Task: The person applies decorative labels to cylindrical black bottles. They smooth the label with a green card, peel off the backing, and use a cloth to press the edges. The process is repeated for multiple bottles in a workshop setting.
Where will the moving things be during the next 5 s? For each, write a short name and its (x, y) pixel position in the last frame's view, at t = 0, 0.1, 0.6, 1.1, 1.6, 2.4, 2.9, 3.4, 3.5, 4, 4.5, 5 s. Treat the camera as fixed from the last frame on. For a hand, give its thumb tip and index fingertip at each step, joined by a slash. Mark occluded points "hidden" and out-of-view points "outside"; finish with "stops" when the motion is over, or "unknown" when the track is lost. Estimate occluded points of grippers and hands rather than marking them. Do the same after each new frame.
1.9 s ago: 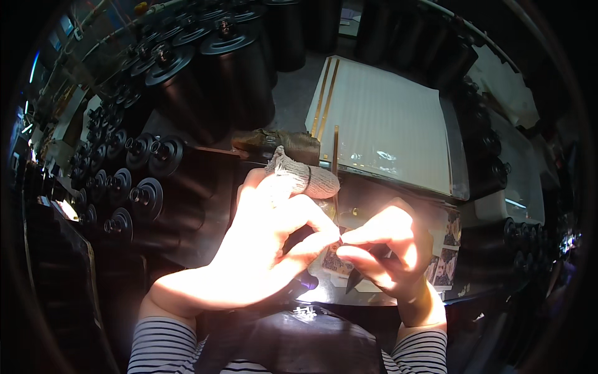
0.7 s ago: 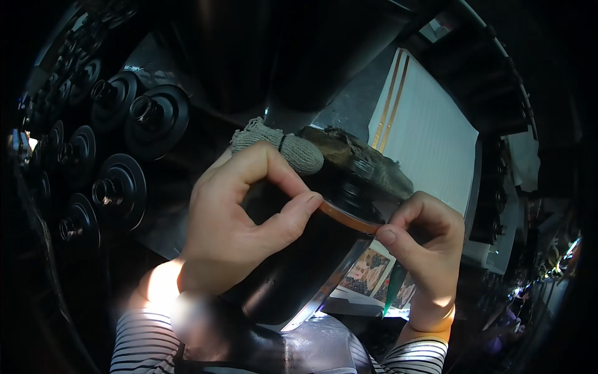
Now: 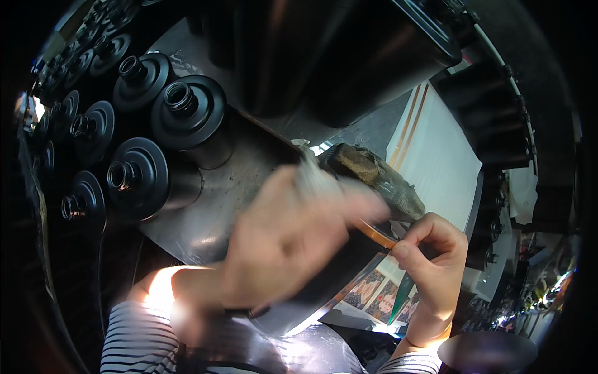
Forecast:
black bottle with decorated label: (322, 280) (324, 243) (324, 269) (341, 273) (323, 259) (326, 265) (340, 273) (347, 258) (354, 276) (336, 256) (361, 280) (361, 278)
thin gold strip: (374, 234) (369, 225) (391, 243) (395, 244) (379, 237) (393, 244) (396, 248) (401, 241) (406, 250) (389, 237) (416, 255) (405, 249)
green smoothing card: (403, 295) (406, 295) (407, 300) (422, 311) (427, 311) (432, 312) (425, 316) (433, 307) (433, 312) (430, 308) (429, 311) (425, 313)
left hand: (346, 235)/(364, 213) (353, 272)/(383, 252) (347, 287)/(373, 242) (339, 315)/(372, 233) (357, 300)/(405, 279) (373, 302)/(420, 276) (348, 318)/(367, 219) (371, 312)/(444, 263) (370, 339)/(375, 228) (357, 301)/(410, 270) (372, 312)/(408, 252) (374, 317)/(389, 227)
right hand: (391, 245)/(405, 248) (393, 244)/(407, 247) (404, 246)/(409, 255) (423, 254)/(418, 255) (432, 255)/(423, 259) (435, 257)/(432, 259) (428, 264)/(429, 264) (435, 257)/(436, 257) (433, 262)/(435, 261) (434, 258)/(430, 259) (432, 264)/(431, 264) (431, 264)/(427, 264)

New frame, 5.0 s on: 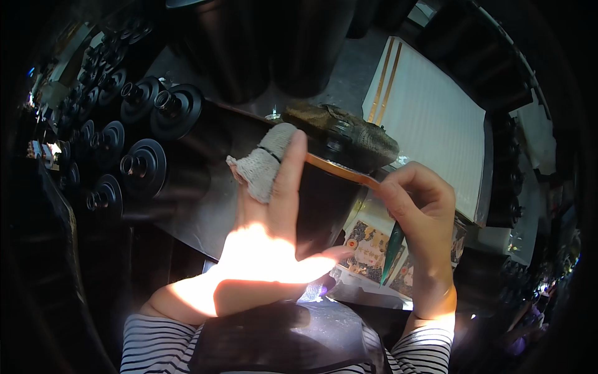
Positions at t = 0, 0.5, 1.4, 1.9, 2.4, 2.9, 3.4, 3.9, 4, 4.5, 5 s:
black bottle with decorated label: (316, 215) (302, 200) (317, 226) (303, 235) (303, 232) (304, 232) (305, 232) (306, 213) (302, 261) (301, 216) (304, 214)
thin gold strip: (338, 171) (326, 163) (346, 174) (340, 172) (313, 162) (314, 165) (313, 166) (321, 165) (322, 165) (326, 168) (329, 165)
green smoothing card: (392, 251) (401, 240) (358, 278) (332, 231) (340, 218) (349, 219) (378, 146) (404, 50) (245, 147) (418, 171) (334, 223)
left hand: (335, 258)/(298, 142) (345, 229)/(393, 206) (305, 233)/(323, 166) (319, 140)/(306, 141) (322, 137)/(314, 134) (328, 146)/(320, 138) (331, 148)/(318, 138) (289, 213)/(253, 125) (298, 211)/(270, 134) (311, 220)/(353, 191) (305, 210)/(291, 132)
right hand: (380, 187)/(381, 192) (400, 172)/(388, 181) (369, 230)/(383, 180) (345, 201)/(326, 150) (352, 199)/(329, 147) (356, 191)/(344, 146) (359, 191)/(346, 151) (413, 36)/(394, 29) (309, 151)/(296, 95) (413, 183)/(422, 154) (358, 249)/(357, 220)

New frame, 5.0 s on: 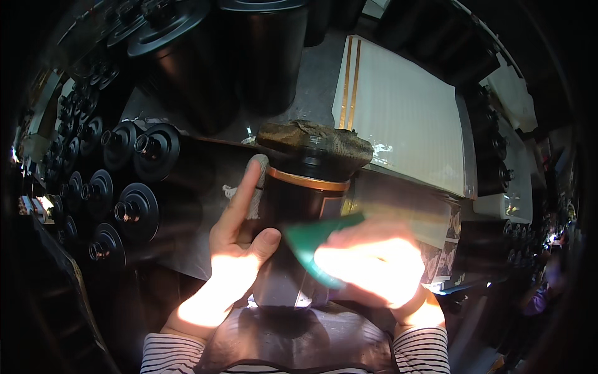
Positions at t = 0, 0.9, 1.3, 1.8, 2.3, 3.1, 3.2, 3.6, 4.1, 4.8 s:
black bottle with decorated label: (297, 229) (290, 235) (294, 241) (294, 241) (294, 241) (294, 241) (294, 241) (294, 241) (294, 241) (296, 248)
thin gold strip: (308, 182) (313, 183) (310, 169) (310, 169) (310, 169) (310, 169) (310, 169) (310, 169) (310, 169) (313, 165)
thin gold strip: (354, 84) (374, 98) (392, 137) (330, 345) (317, 352) (297, 364) (294, 362) (285, 319) (288, 306) (290, 307)
green smoothing card: (318, 243) (428, 210) (403, 289) (356, 370) outside outside outside (276, 368) (281, 344) (276, 343)
left hand: (289, 237)/(263, 165) (319, 217)/(293, 152) (348, 257)/(340, 196) (315, 369)/(326, 357) outside outside outside (226, 326)/(224, 326) (234, 309)/(228, 307) (232, 301)/(228, 272)
right hand: (344, 260)/(337, 237) (411, 183)/(406, 154) (425, 210)/(435, 205) (322, 373)/outside outside outside outside (270, 343)/(272, 339) (275, 316)/(281, 317) (269, 318)/(281, 318)

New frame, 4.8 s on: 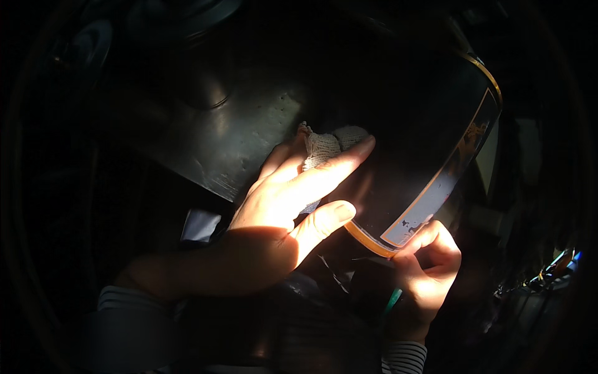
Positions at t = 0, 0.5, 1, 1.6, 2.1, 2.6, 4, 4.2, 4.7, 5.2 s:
black bottle with decorated label: (411, 154) (407, 155) (402, 144) (418, 140) (412, 141) (404, 146) (407, 151) (401, 149) (406, 152) (402, 148)
thin gold strip: (486, 72) (482, 73) (491, 85) hidden hidden hidden hidden hidden hidden hidden
thin gold strip: (369, 243) (360, 240) (399, 247) (432, 244) (426, 246) (421, 247) (411, 247) (393, 240) (408, 243) (409, 245)
green smoothing card: (393, 299) (390, 298) (430, 285) (461, 283) (452, 277) (442, 286) (439, 281) (438, 287) (435, 287) (431, 289)
left hand: (345, 208)/(354, 143) (292, 235)/(321, 215) (352, 270)/(378, 242) (414, 233)/(415, 160) (406, 248)/(470, 221) (393, 262)/(435, 240) (381, 251)/(410, 220) (387, 250)/(440, 241) (388, 241)/(393, 198) (417, 240)/(417, 151)
right hand: (387, 252)/(406, 251) (380, 250)/(398, 247) (422, 240)/(422, 246) (450, 249)/(449, 248) (450, 231)/(440, 233) (428, 253)/(431, 247) (428, 248)/(431, 247) (430, 250)/(430, 247) (426, 250)/(432, 248) (424, 244)/(424, 244)

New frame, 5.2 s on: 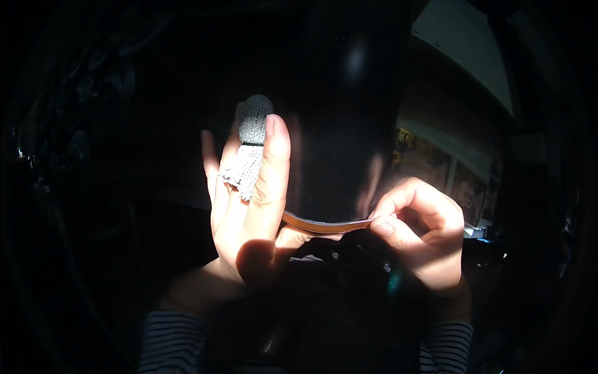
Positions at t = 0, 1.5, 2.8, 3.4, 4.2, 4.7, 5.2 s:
black bottle with decorated label: (341, 112) (411, 77) (363, 87) (547, 188) (525, 328) (468, 337) (448, 311)
thin gold strip: hidden outside outside hidden (487, 326) (470, 339) hidden
thin gold strip: (325, 227) (394, 213) (348, 215) (518, 258) hidden hidden hidden
green smoothing card: (394, 282) hidden (440, 234) (539, 73) (486, 367) (460, 345) (443, 314)
left hand: (338, 220)/(276, 121) (401, 220)/(360, 66) (336, 234)/(319, 158) (547, 239)/(542, 214) unknown
right hand: (372, 221)/(376, 220) (407, 244)/(415, 223) (424, 242)/(457, 212) unknown

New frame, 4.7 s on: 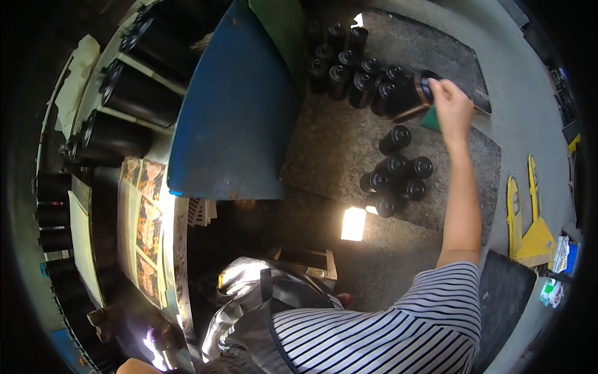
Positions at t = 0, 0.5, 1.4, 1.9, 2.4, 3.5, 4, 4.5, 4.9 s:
green smoothing card: (432, 120) (411, 99) (405, 162) (371, 285) (104, 323) (88, 293) outside (99, 358) (101, 356)
plain black bottle: (395, 140) (395, 140) (402, 145) (333, 177) (129, 344) (118, 344) (110, 360) (103, 357) (103, 357)
ornate decorative label: (151, 182) (151, 182) (151, 182) (151, 182) (167, 217) (141, 191) (145, 299) (168, 312) (169, 311)
left hand: (197, 323)/(155, 308) (269, 213)/(254, 199) unknown
right hand: (432, 80)/(437, 91) (411, 85)/(414, 88) (404, 142)/(410, 138) (322, 228)/(339, 234) (94, 310)/(90, 306) (80, 283)/(78, 280) (85, 364)/(84, 361) (95, 350)/(95, 348) (95, 347)/(97, 345)

